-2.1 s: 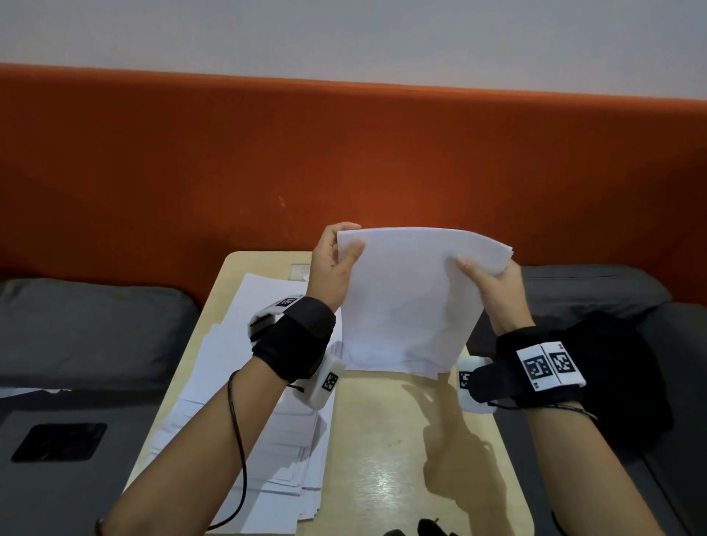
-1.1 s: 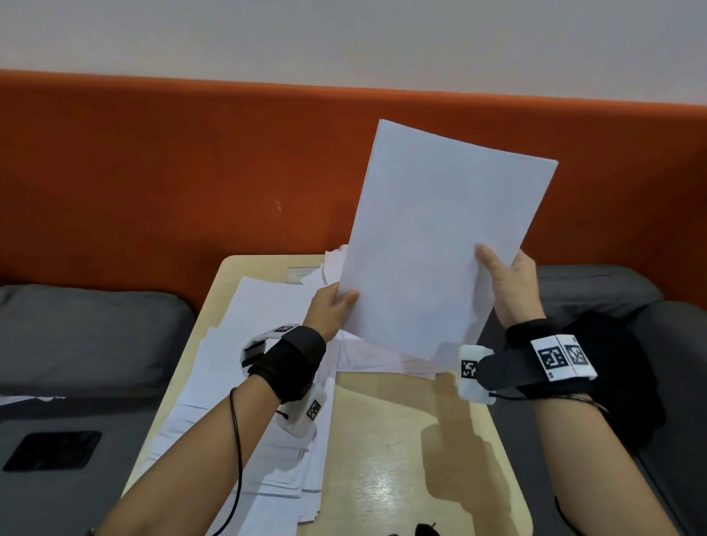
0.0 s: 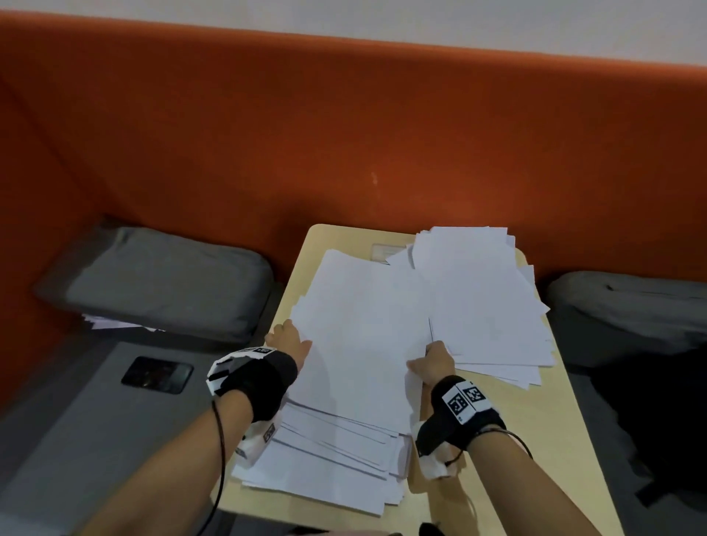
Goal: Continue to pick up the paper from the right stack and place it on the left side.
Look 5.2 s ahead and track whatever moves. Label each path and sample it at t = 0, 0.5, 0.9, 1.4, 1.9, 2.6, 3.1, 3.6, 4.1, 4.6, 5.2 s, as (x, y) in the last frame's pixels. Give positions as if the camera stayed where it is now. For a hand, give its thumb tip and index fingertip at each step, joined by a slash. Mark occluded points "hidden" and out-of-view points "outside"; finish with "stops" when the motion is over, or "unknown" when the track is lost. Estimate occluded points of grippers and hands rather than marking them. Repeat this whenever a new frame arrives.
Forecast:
thick stack of white paper: (359, 348) (371, 348) (369, 344) (369, 337) (374, 324) (404, 164) (358, 272) (366, 277) (375, 372) (375, 376) (373, 331)
left hand: (308, 339)/(287, 326) (343, 347)/(327, 317) (331, 316)/(310, 293) (329, 300)/(314, 287) (334, 308)/(339, 286) (321, 179)/(299, 145) (308, 193)/(276, 165) (330, 233)/(313, 218) (313, 324)/(310, 321) (343, 324)/(330, 317) (340, 296)/(344, 262)
right hand: (410, 363)/(426, 354) (406, 362)/(426, 357) (412, 356)/(425, 357) (407, 365)/(431, 353) (397, 351)/(419, 353) (427, 226)/(433, 222) (408, 244)/(421, 227) (399, 279)/(407, 272) (421, 346)/(430, 347) (418, 352)/(431, 355) (417, 311)/(438, 312)

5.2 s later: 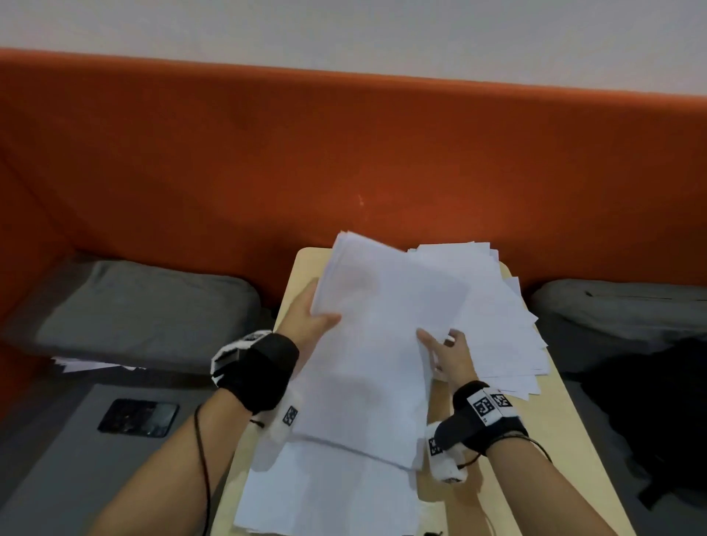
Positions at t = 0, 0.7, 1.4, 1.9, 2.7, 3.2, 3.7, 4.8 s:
thick stack of white paper: (373, 351) (361, 315) (362, 310) (368, 282) (369, 304) (369, 305) (369, 305) (364, 294)
left hand: (340, 318)/(342, 283) (327, 253)/(307, 241) (290, 228)/(299, 247) (317, 237)/(306, 228) (303, 229)/(312, 246) (298, 229)/(314, 241) (317, 279)/(315, 264) (310, 338)/(309, 319)
right hand: (416, 328)/(434, 328) (403, 284)/(411, 271) (447, 243)/(419, 263) (411, 267)/(417, 264) (428, 261)/(425, 262) (451, 246)/(438, 262) (419, 297)/(417, 292) (411, 290)/(414, 278)

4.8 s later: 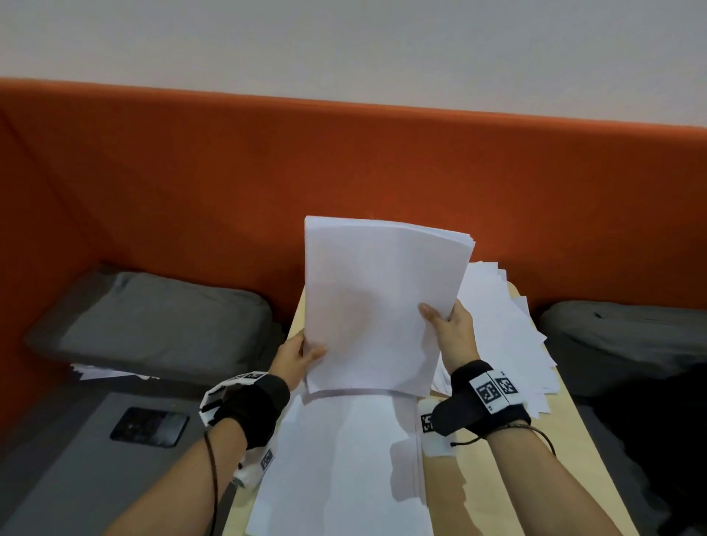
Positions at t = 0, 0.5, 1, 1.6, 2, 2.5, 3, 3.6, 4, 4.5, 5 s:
thick stack of white paper: (376, 307) (423, 270) (383, 321) (386, 319) (362, 381) (351, 420) stops
left hand: (323, 349)/(322, 331) (330, 335)/(340, 327) (332, 292)/(330, 279) (330, 310)/(322, 299) (322, 337)/(313, 328) (323, 357)/(314, 329) (411, 395)/(392, 357) stops
right hand: (421, 304)/(424, 293) (468, 279)/(469, 269) (426, 308)/(432, 297) (421, 328)/(421, 318) (411, 359)/(405, 355) (394, 400)/(398, 403) (466, 375)/(477, 372) (504, 361)/(538, 348) (501, 370)/(544, 354) (501, 372)/(535, 361) (493, 376)/(536, 363)

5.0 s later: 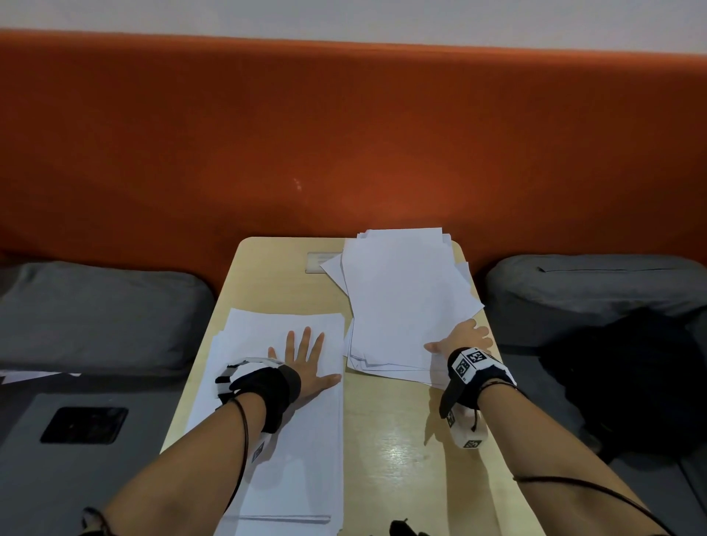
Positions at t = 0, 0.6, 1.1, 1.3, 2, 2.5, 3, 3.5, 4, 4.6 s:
thin sheaf of white paper: (398, 298) (398, 301) (404, 326) (405, 316) (406, 322) (416, 303) (419, 293) (423, 246) (415, 290) (331, 394)
left hand: (338, 377)/(320, 336) (338, 377)/(320, 336) (330, 360)/(321, 335) (332, 349)/(319, 327) (360, 295)/(354, 285) (368, 254)/(365, 235) (352, 189)/(371, 217) (342, 225)/(348, 234) (357, 277)/(361, 268) (283, 354)/(282, 344)
right hand: (427, 345)/(472, 327) (440, 329)/(460, 315) (449, 345)/(453, 338) (450, 333)/(445, 316) (455, 318)/(454, 298) (460, 277)/(464, 262) (483, 242)/(477, 237) (466, 267)/(461, 265) (454, 301)/(451, 290) (428, 354)/(455, 341)

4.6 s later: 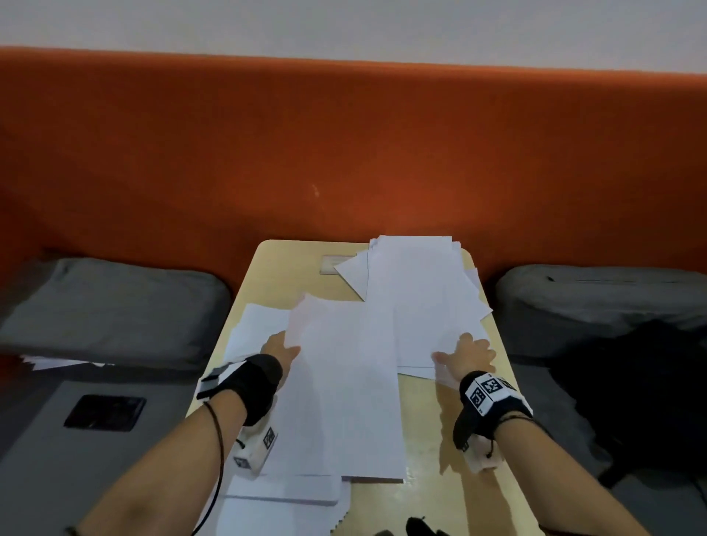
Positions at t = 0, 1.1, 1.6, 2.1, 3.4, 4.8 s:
thin sheaf of white paper: (340, 387) (348, 376) (342, 389) (368, 354) (407, 245) (439, 251)
left hand: (297, 348)/(296, 339) (298, 342)/(297, 345) (297, 344)/(299, 336) (310, 248)/(318, 265) (333, 209)/(341, 199) (348, 313)/(344, 295)
right hand: (435, 353)/(462, 343) (408, 388)/(407, 382) (386, 409)/(406, 412) (407, 324)/(400, 318) (462, 239)/(451, 237) (470, 276)/(470, 272)

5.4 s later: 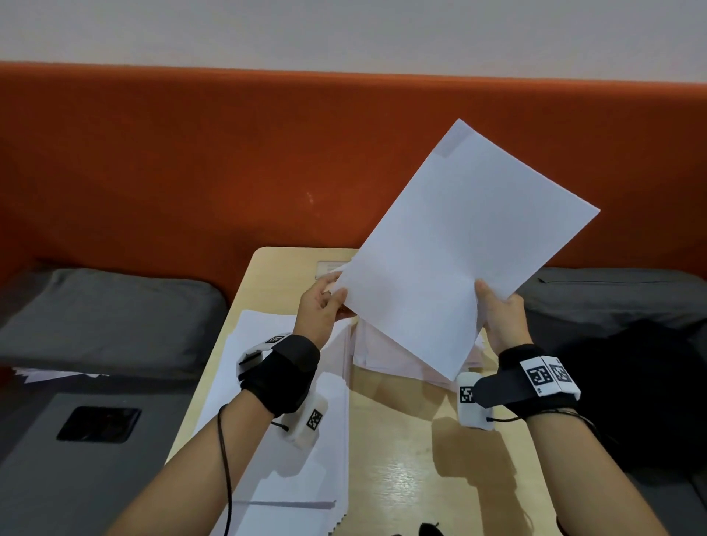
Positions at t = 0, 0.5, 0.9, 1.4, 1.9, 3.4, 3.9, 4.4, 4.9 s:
thin sheaf of white paper: (455, 249) (453, 250) (448, 249) (445, 249) (412, 260) (365, 234) (343, 234) (330, 340) (318, 329)
left hand: (343, 290)/(348, 273) (357, 306)/(350, 274) (336, 281)/(332, 263) (328, 277)/(331, 282) (340, 283)/(347, 278) (316, 261)/(316, 255) (291, 256)/(287, 257) (291, 337)/(269, 308) (367, 398)/(359, 351)
right hand: (476, 283)/(478, 277) (471, 284)/(472, 276) (462, 285)/(464, 278) (463, 283)/(463, 277) (445, 285)/(441, 275) (425, 297)/(418, 292) (421, 310)/(419, 313) (402, 358)/(403, 356) (393, 371)/(381, 371)

